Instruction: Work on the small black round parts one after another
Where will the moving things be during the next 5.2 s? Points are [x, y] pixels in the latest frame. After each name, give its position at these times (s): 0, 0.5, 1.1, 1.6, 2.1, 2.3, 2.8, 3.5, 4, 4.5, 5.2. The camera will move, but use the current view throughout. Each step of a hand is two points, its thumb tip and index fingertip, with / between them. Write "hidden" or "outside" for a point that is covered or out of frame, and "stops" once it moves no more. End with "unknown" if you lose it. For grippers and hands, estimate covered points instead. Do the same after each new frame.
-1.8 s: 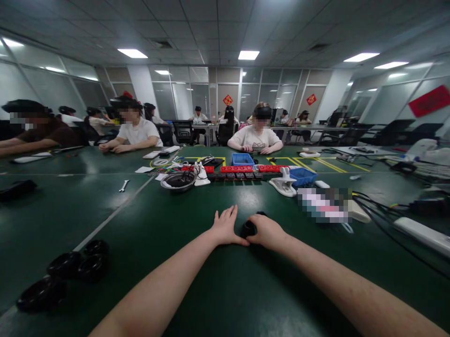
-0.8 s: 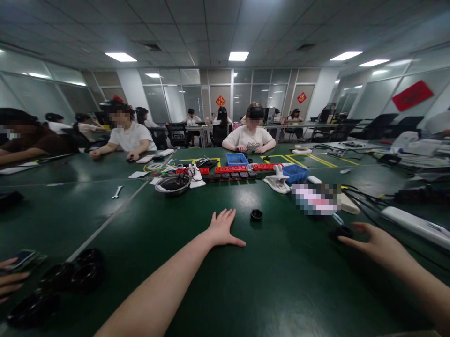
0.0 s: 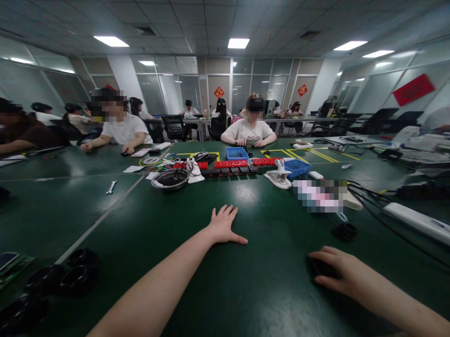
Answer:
small black ring: [321, 268] [379, 222] hidden hidden hidden hidden hidden hidden hidden hidden hidden
black round housing with ring: [20, 316] [20, 316] [20, 316] [20, 316] [20, 316] outside outside [232, 220] [235, 217] [240, 219] [245, 228]
right hand: [317, 269]/[308, 254] [367, 221]/[375, 217] [351, 229]/[363, 222] [247, 248]/[241, 238] [244, 240]/[240, 231] [244, 242]/[240, 234] [245, 242]/[241, 236] [256, 204]/[251, 206] [248, 232]/[239, 214] [241, 230]/[245, 223] [252, 241]/[240, 226]

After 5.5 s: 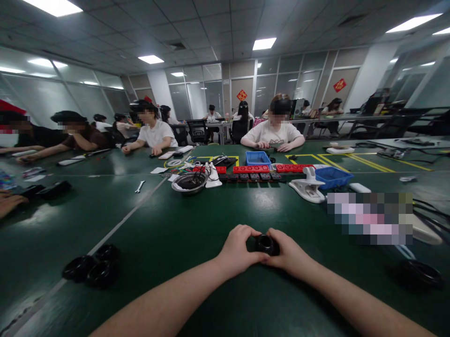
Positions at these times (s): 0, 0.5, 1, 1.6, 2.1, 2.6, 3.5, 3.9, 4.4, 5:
right hand: [263, 257]/[266, 246] [270, 260]/[258, 239] [262, 253]/[267, 245] [270, 261]/[261, 247] [260, 257]/[268, 247] [272, 261]/[261, 249] [270, 264]/[259, 246] [270, 260]/[263, 252] [259, 252]/[265, 244] [270, 261]/[261, 248]

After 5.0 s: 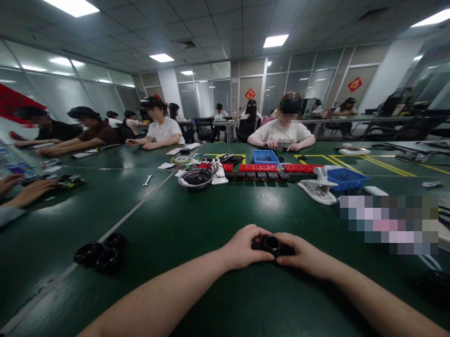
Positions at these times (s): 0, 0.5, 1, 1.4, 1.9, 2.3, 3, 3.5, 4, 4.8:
right hand: [277, 262]/[269, 248] [267, 254]/[268, 240] [277, 260]/[270, 249] [268, 253]/[275, 245] [276, 263]/[269, 248] [270, 259]/[275, 247] [275, 262]/[268, 248] [268, 255]/[273, 244] [275, 260]/[268, 247] [272, 259]/[265, 238]

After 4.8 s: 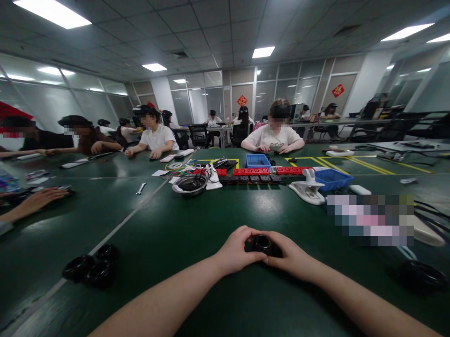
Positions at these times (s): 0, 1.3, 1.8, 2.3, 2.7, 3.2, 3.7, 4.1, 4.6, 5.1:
right hand: [264, 260]/[257, 240] [269, 262]/[262, 250] [260, 258]/[262, 244] [265, 259]/[265, 249] [270, 266]/[261, 248] [271, 269]/[260, 245] [261, 256]/[264, 243] [269, 262]/[264, 250] [272, 266]/[261, 250] [261, 260]/[265, 247]

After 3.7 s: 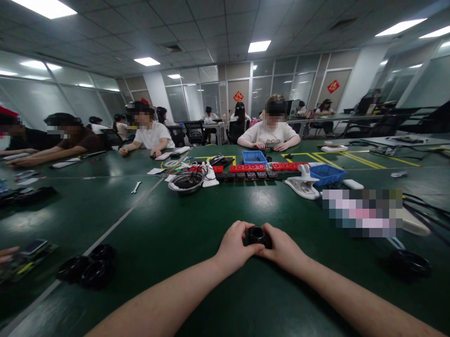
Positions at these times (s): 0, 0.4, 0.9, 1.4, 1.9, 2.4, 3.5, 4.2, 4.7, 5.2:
right hand: [257, 251]/[260, 238] [266, 256]/[260, 245] [268, 260]/[257, 244] [257, 255]/[261, 242] [262, 255]/[264, 246] [266, 262]/[255, 236] [269, 253]/[261, 245] [267, 256]/[261, 246] [283, 254]/[266, 241] unknown

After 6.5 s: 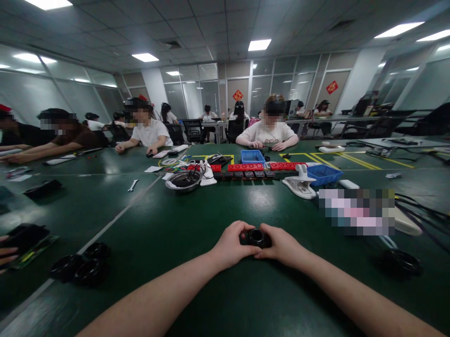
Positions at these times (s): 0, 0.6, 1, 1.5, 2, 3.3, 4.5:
right hand: [256, 256]/[260, 242] [254, 254]/[259, 240] [263, 259]/[259, 248] [262, 260]/[254, 242] [257, 255]/[256, 238] [255, 252]/[259, 239] [255, 244]/[252, 229]

